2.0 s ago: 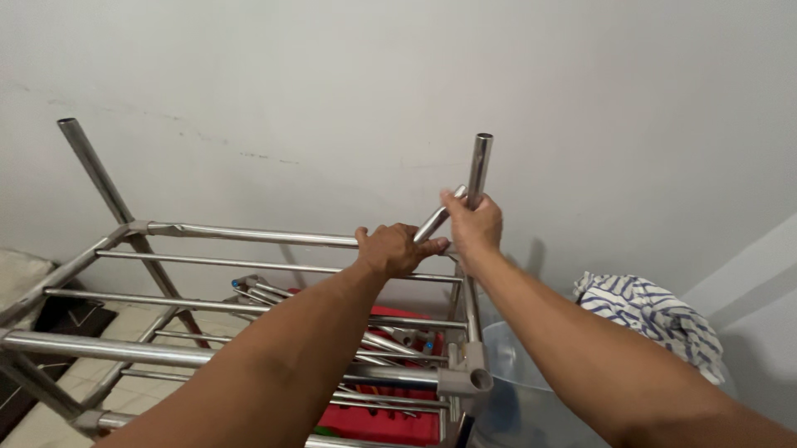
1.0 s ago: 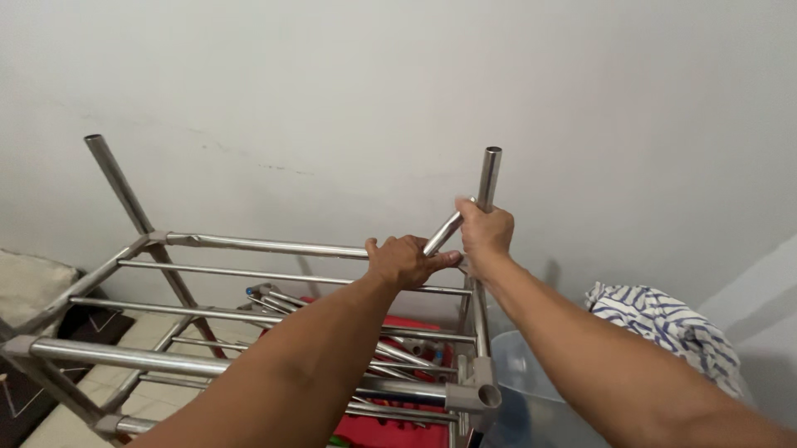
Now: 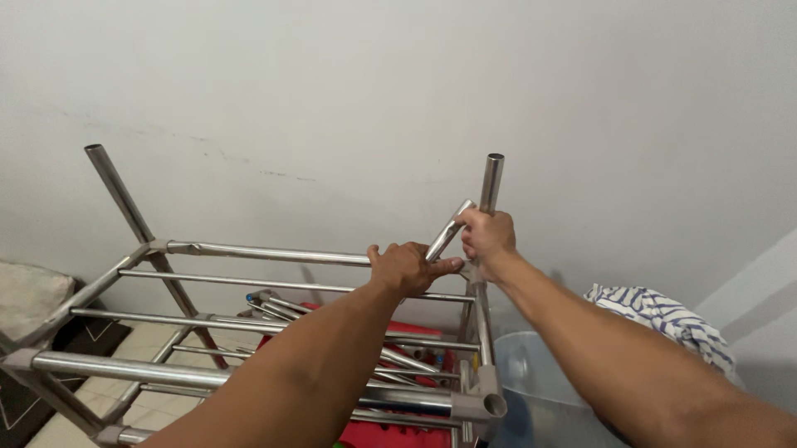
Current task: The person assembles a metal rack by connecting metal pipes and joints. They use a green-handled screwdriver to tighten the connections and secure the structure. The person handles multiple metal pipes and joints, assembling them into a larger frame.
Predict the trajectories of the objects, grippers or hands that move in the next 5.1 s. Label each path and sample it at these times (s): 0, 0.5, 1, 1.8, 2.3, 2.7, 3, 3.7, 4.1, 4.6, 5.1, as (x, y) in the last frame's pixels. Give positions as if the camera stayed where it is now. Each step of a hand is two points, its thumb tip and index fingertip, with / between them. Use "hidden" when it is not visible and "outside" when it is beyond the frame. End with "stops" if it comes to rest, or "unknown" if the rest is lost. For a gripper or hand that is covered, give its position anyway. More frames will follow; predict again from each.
metal rack frame: (274, 356) (271, 351) (266, 351) (262, 344) (278, 364) (278, 364) (278, 364) (278, 364) (310, 426) (262, 412) (235, 420)
short steel pipe: (438, 245) (433, 244) (431, 243) (434, 237) (407, 226) (394, 219) (394, 223) (398, 237) (391, 231) (378, 249) (362, 291)
short steel pipe: (487, 209) (480, 204) (481, 199) (489, 144) (467, 199) (422, 208) (409, 216) (410, 216) (405, 219) (389, 236) (370, 278)
left hand: (464, 265)/(434, 276) (459, 259)/(428, 274) (462, 260)/(429, 275) (457, 263)/(422, 281) (430, 225)/(428, 248) (413, 208)/(422, 239) (410, 203)/(424, 242) (342, 268)/(321, 256) (191, 334)/(152, 311) (60, 355)/outside (90, 355)/(58, 397)
right hand: (460, 216)/(466, 226) (454, 210)/(464, 219) (452, 199)/(481, 221) (458, 143)/(484, 173) (462, 218)/(458, 204) (422, 226)/(423, 219) (411, 256)/(415, 231) (409, 268)/(414, 250) (398, 272)/(411, 259) (394, 291)/(402, 276) (383, 326)/(388, 308)

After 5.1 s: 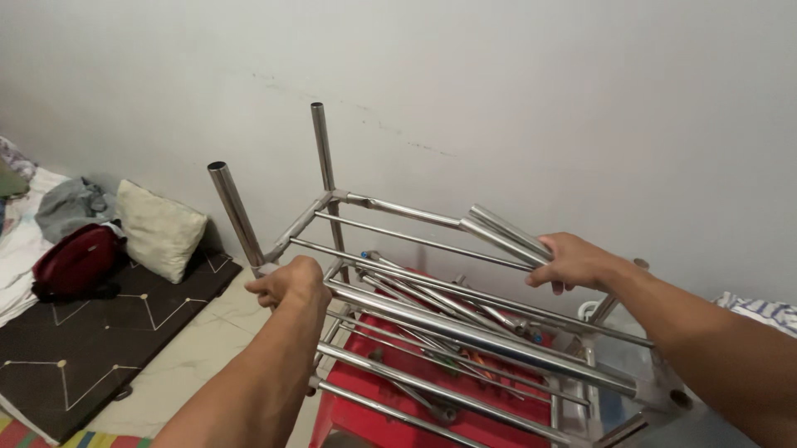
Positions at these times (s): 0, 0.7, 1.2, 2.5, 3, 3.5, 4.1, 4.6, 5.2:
metal rack frame: (436, 317) (420, 327) (326, 337) (156, 286) (179, 300) (204, 309) (222, 300) (239, 285) (190, 286)
short steel pipe: (508, 246) (490, 205) (426, 184) (313, 211) (324, 223) (363, 210) (389, 236) (409, 273) (353, 282)
short steel pipe: (518, 236) (502, 196) (441, 174) (328, 213) (339, 222) (377, 207) (418, 235) (426, 275) (370, 282)
left hand: (285, 261)/(258, 288) (264, 239)/(209, 256) (226, 231)/(144, 240) (202, 188)/(215, 190) (207, 191)/(185, 189) (232, 216)/(214, 207) (245, 220)/(243, 225) (213, 230)/(230, 234) (184, 227)/(205, 231)
right hand: (527, 279)/(529, 266) (507, 245)/(510, 230) (433, 232)/(442, 215) (292, 255)/(309, 247) (310, 261)/(325, 254) (351, 244)/(372, 236) (401, 248)/(405, 245) (419, 287)/(419, 284) (348, 308)/(352, 301)

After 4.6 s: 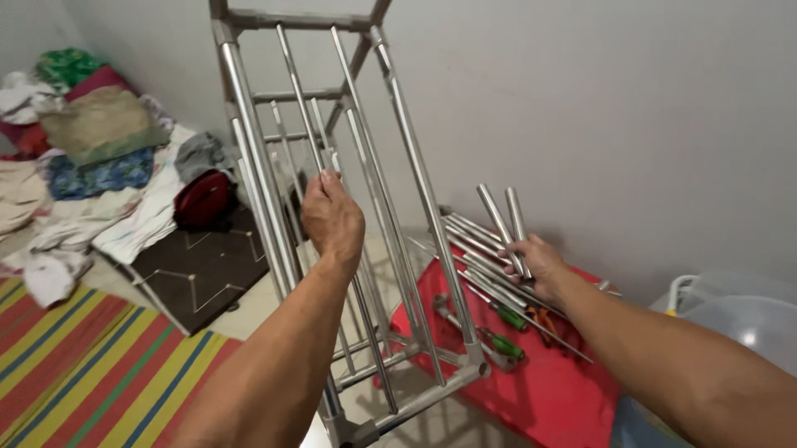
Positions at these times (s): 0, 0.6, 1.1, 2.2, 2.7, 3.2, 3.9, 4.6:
metal rack frame: (349, 224) (319, 225) (319, 227) (312, 220) (314, 224) (315, 227) (304, 228) (329, 256)
short steel pipe: (501, 230) (442, 236) (432, 209) (463, 269) (469, 277) (472, 278) (454, 310) (454, 310)
short steel pipe: (519, 233) (458, 237) (445, 215) (476, 261) (480, 272) (486, 279) (471, 310) (471, 310)
left hand: (326, 175)/(339, 181) (303, 174)/(318, 179) (293, 171)/(311, 176) (295, 175)/(309, 179) (300, 174)/(312, 177) (299, 177)/(311, 177) (279, 169)/(294, 172) (308, 163)/(322, 171)
right hand: (512, 244)/(511, 241) (438, 259)/(442, 254) (421, 233)/(410, 236) (472, 288)/(483, 275) (477, 297)/(490, 283) (494, 294)/(506, 276) (406, 204)/(388, 229) (423, 184)/(437, 208)

